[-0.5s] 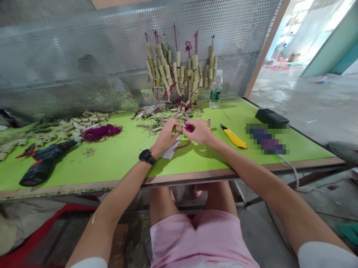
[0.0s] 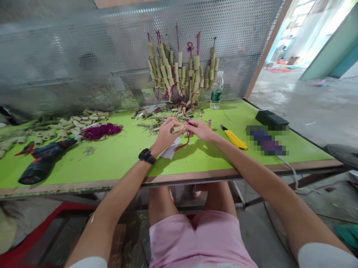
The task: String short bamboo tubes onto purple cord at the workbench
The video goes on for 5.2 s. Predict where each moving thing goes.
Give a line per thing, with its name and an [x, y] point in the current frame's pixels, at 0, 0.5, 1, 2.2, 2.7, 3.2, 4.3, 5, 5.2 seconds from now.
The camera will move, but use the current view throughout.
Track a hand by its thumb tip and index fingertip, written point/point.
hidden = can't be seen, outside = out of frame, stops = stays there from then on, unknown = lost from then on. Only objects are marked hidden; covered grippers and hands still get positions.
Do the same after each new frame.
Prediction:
purple cord strung with bamboo tubes: [188, 132] [189, 135] [189, 137] [190, 137] [190, 130] [189, 124] [185, 131] stops
right hand: [181, 127]/[183, 129] [185, 126]/[183, 128] [182, 128]/[184, 130] [181, 126]/[184, 128] [183, 128]/[183, 130] [183, 132]/[180, 120] [181, 136]/[183, 114] [182, 127]/[184, 131] [182, 127]/[184, 131]

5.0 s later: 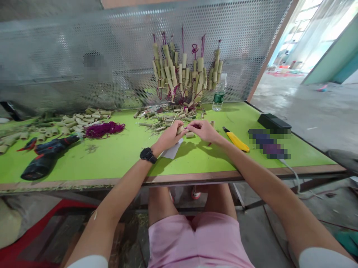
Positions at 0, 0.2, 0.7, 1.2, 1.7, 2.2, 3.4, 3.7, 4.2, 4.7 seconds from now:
purple cord strung with bamboo tubes: [187, 130] [187, 130] [194, 135] [194, 139] [193, 138] [193, 137] [190, 132] [185, 131] [187, 138] [189, 139]
left hand: [186, 131]/[183, 127] [187, 131]/[183, 128] [189, 129]/[185, 126] [189, 130]/[185, 124] [189, 130]/[190, 125] [188, 129]/[189, 124] [181, 126]/[182, 121] [177, 126]/[182, 121] [183, 126]/[184, 123] [186, 127]/[187, 124]
right hand: [185, 127]/[187, 132] [184, 127]/[186, 131] [184, 127]/[186, 131] [186, 124]/[191, 129] [186, 124]/[188, 129] [186, 124]/[188, 121] [185, 130]/[181, 126] [183, 134]/[182, 129] [182, 130]/[184, 136] [182, 127]/[189, 136]

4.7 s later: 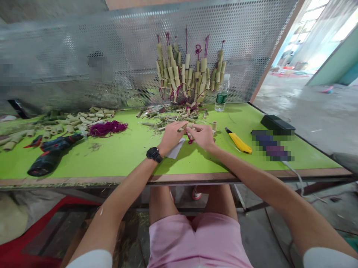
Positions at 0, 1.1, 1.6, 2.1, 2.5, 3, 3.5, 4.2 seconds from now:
left hand: [188, 128]/[190, 124] [187, 127]/[184, 125] stops
right hand: [185, 127]/[191, 136] [187, 128]/[186, 126] [187, 130]/[184, 129] [186, 130]/[187, 128] [186, 129]/[188, 128] [187, 127]/[189, 128] [187, 130]/[184, 128] [187, 131]/[185, 130]

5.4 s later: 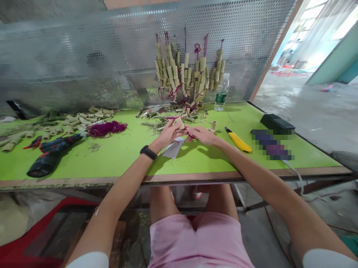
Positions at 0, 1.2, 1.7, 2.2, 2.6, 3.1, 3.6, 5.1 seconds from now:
purple cord strung with bamboo tubes: [186, 132] [182, 142] [186, 140] [184, 138] [186, 135] [186, 135] [186, 136] [177, 140]
short bamboo tube: [180, 124] [175, 126] [182, 129] [178, 126] [180, 126] [181, 126] [177, 124] [168, 135]
left hand: [182, 120]/[182, 119] [174, 115]/[179, 117] [181, 119]/[186, 121] [176, 115]/[181, 115] [178, 115]/[182, 115] [179, 116]/[183, 116] [172, 115]/[176, 115] [155, 116]/[161, 117]
right hand: [185, 128]/[184, 138] [188, 145]/[195, 152] [180, 140]/[187, 144] unknown

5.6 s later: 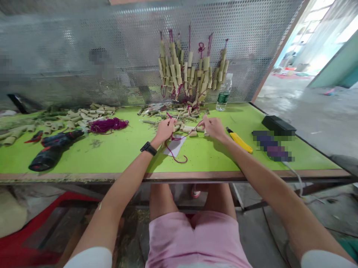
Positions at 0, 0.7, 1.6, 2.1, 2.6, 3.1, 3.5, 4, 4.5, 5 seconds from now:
purple cord strung with bamboo tubes: [182, 137] [181, 131] [187, 130] [189, 132] [191, 133] [193, 130] [189, 129] [190, 129] [190, 130] [190, 132]
left hand: [174, 119]/[178, 124] [168, 124]/[168, 124] [185, 122]/[187, 129] [187, 129]/[186, 131] [188, 129]/[187, 134] [190, 124]/[188, 131] [180, 120]/[181, 126] [181, 120]/[183, 123] [186, 128]/[183, 133] [187, 136]/[187, 134]
right hand: [201, 114]/[200, 128] [209, 108]/[208, 120] [196, 125]/[194, 127] [191, 133]/[191, 134] [191, 137]/[193, 137] [193, 137]/[194, 135] [203, 125]/[197, 127] [200, 135]/[197, 133] [199, 134]/[199, 133] [199, 136]/[196, 136]

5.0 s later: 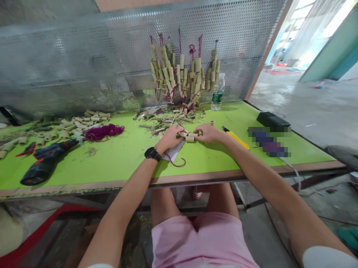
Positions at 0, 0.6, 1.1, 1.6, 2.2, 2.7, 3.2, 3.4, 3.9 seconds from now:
purple cord strung with bamboo tubes: [186, 134] [187, 129] [185, 127] [187, 125] [188, 130] [188, 130] [188, 130] [189, 130] [193, 129]
short bamboo tube: hidden hidden hidden hidden [175, 138] [175, 138] [176, 138] [177, 137] [182, 136]
left hand: [184, 138]/[184, 136] [183, 134]/[178, 137] [182, 134]/[183, 130] [176, 133]/[178, 131] [163, 127]/[166, 127] [164, 130]/[161, 136] unknown
right hand: [196, 137]/[193, 137] [194, 129]/[193, 129] [189, 127]/[188, 124] [200, 114]/[201, 109] [206, 113]/[207, 109] [206, 113]/[207, 109] [208, 113]/[209, 108] [209, 112]/[210, 108] [211, 107]/[213, 104]

